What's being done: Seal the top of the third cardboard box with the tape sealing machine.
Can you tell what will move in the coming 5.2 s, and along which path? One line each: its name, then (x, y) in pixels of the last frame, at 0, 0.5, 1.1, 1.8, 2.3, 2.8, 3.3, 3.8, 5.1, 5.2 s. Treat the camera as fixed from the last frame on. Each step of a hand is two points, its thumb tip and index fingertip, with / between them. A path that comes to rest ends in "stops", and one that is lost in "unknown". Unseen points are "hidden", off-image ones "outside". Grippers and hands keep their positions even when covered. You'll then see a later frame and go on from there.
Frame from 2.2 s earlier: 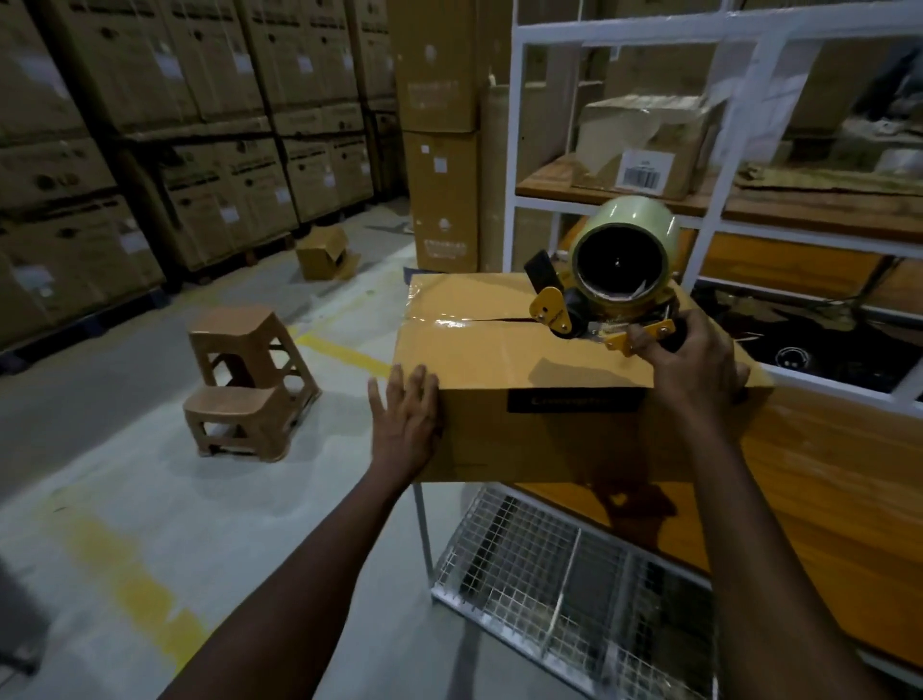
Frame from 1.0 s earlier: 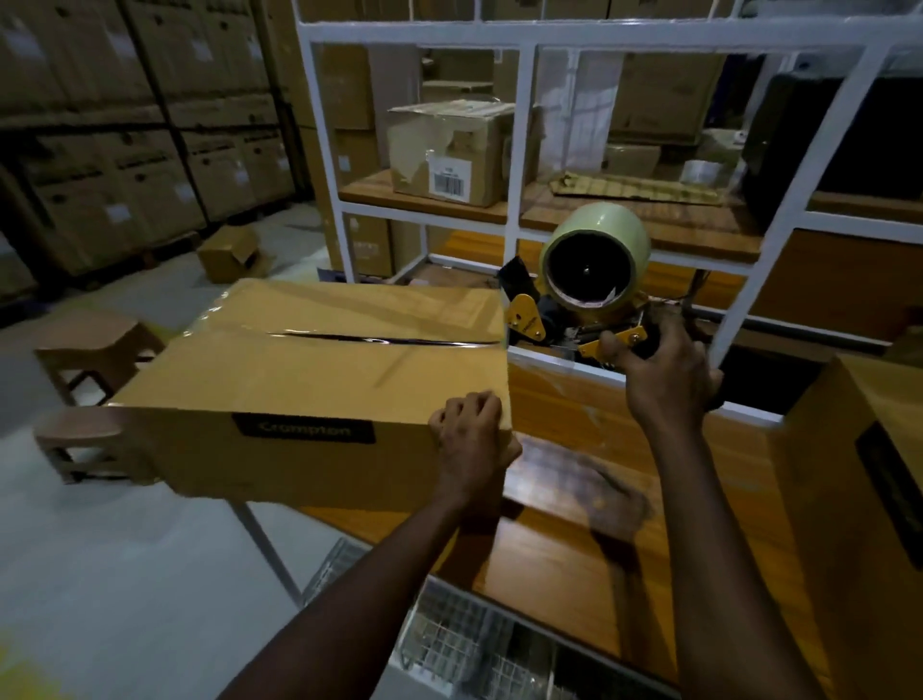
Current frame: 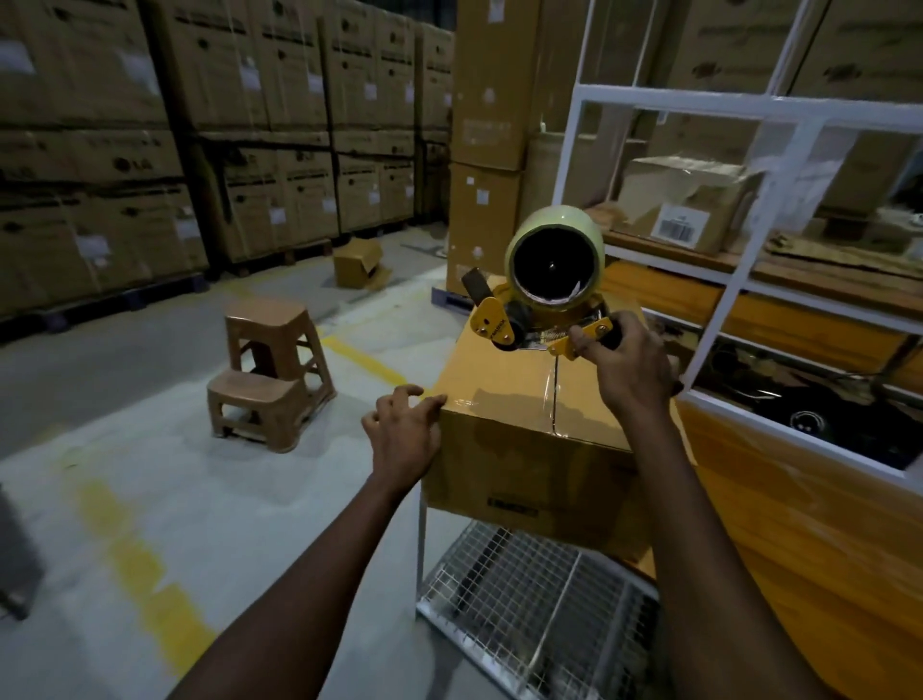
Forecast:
brown Crompton cardboard box: (548, 426) (549, 419) (549, 419) (549, 419) (549, 419) (549, 419) (549, 419) (558, 411) (581, 404) (582, 406)
yellow handheld tape dispenser: (548, 297) (526, 287) (559, 292) (521, 360) (518, 386) (517, 385) (517, 386) (541, 393) (676, 421) (709, 425)
left hand: (431, 421)/(439, 401) (483, 348)/(512, 365) (425, 391)/(429, 394) (400, 402)/(404, 407) (423, 414)/(423, 430) (413, 430)/(413, 433) (449, 444)/(427, 402) (440, 435)/(433, 412) (555, 462)/(553, 428) (553, 461)/(551, 427)
right hand: (574, 325)/(597, 334) (556, 314)/(575, 322) (585, 320)/(599, 331) (544, 377)/(567, 374) (541, 400)/(571, 392) (538, 398)/(567, 394) (538, 402)/(571, 393) (572, 410)/(596, 401) (718, 442)/(726, 419) (752, 449)/(758, 424)

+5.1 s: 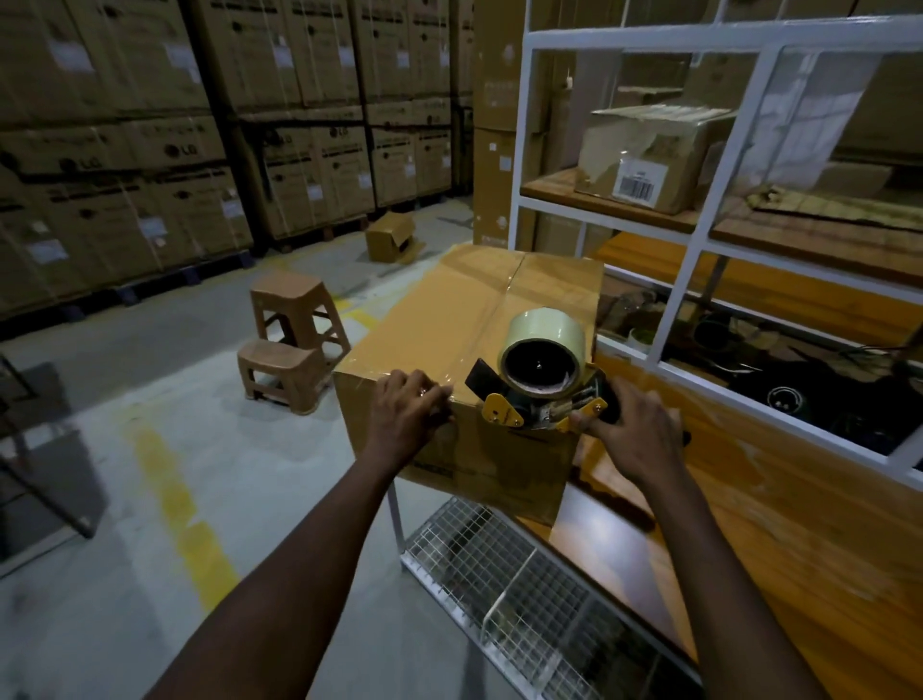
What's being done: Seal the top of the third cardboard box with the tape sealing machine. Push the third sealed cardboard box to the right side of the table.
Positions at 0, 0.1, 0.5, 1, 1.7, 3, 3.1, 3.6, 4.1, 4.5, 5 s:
brown Crompton cardboard box: (473, 369) (474, 372) (485, 376) (493, 379) (505, 379) (498, 379) (497, 380) (493, 384) (485, 380) (472, 377) (449, 371)
yellow handheld tape dispenser: (541, 387) (573, 391) (611, 405) (647, 418) (633, 472) (627, 509) (644, 499) (679, 514) (689, 546) (705, 554) (705, 554)
left hand: (442, 425)/(440, 392) (440, 424)/(439, 392) (489, 441)/(486, 402) (511, 439)/(514, 410) (518, 437)/(520, 408) (517, 437)/(521, 412) (516, 437)/(520, 413) (521, 447)/(525, 413) (523, 449)/(525, 412) (464, 413)/(469, 387) (343, 390)/(350, 366)
right hand: (573, 409)/(599, 387) (607, 417)/(631, 393) (651, 436)/(671, 412) (693, 453)/(706, 436) (680, 506)/(691, 485) (664, 542)/(690, 549) (677, 537)/(702, 543) (715, 533)/(733, 550) (726, 552)/(755, 565) (605, 413)/(632, 394) (436, 358)/(447, 341)

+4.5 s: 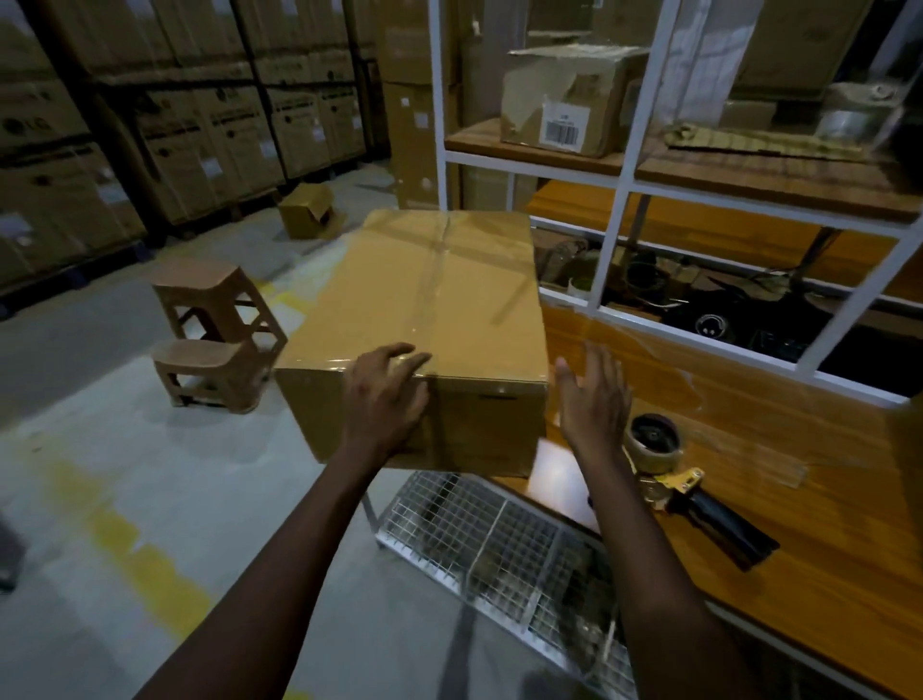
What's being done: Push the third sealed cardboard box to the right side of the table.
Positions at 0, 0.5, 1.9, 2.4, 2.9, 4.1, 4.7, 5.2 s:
brown Crompton cardboard box: (424, 343) (400, 341) (405, 333) (408, 334) (403, 331) (443, 333) (438, 332) (424, 334)
left hand: (422, 382)/(422, 354) (284, 378)/(287, 351) (310, 367)/(322, 342) (384, 371)/(377, 333) (366, 377)/(371, 339) (530, 376)/(516, 345) (479, 381)/(511, 349) (325, 364)/(336, 335)
right hand: (560, 360)/(582, 338) (383, 329)/(392, 309) (426, 343)/(446, 329) (456, 349)/(472, 348) (469, 339)/(465, 338) (526, 392)/(543, 348) (539, 356)/(542, 344) (555, 355)/(556, 352)

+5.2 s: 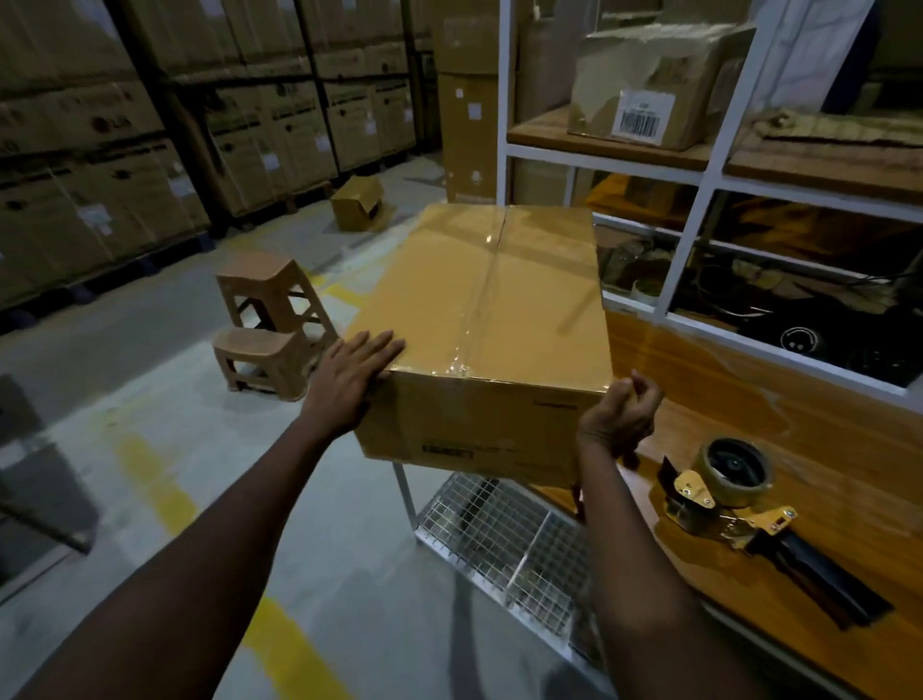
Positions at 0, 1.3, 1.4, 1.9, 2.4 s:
brown Crompton cardboard box: (487, 343) (504, 426) (539, 442) hidden hidden
left hand: (383, 370)/(396, 340) (405, 518)/(384, 430) (427, 547)/(395, 454) unknown
right hand: (635, 375)/(632, 369) (578, 533)/(658, 476) (619, 562)/(721, 502) unknown

